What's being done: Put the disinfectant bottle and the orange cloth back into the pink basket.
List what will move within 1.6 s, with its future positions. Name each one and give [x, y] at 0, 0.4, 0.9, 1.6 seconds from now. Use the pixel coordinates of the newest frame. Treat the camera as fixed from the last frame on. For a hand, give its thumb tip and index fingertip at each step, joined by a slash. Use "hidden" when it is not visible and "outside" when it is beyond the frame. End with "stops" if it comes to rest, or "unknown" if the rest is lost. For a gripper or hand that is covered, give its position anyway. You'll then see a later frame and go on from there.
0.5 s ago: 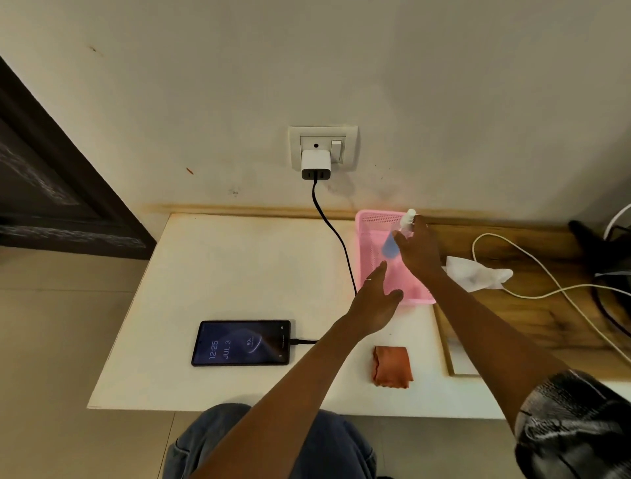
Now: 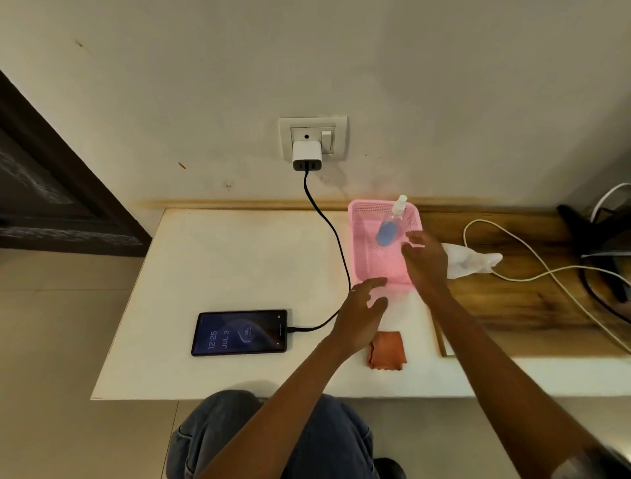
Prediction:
folded orange cloth: [387, 351] [386, 353] [383, 360] [394, 266]
left hand: [383, 295]/[387, 277] [373, 348]/[361, 329] [376, 360]/[366, 346] [392, 262]/[386, 271]
right hand: [405, 242]/[407, 235] [401, 346]/[406, 340] [385, 357]/[390, 351] [396, 265]/[396, 258]

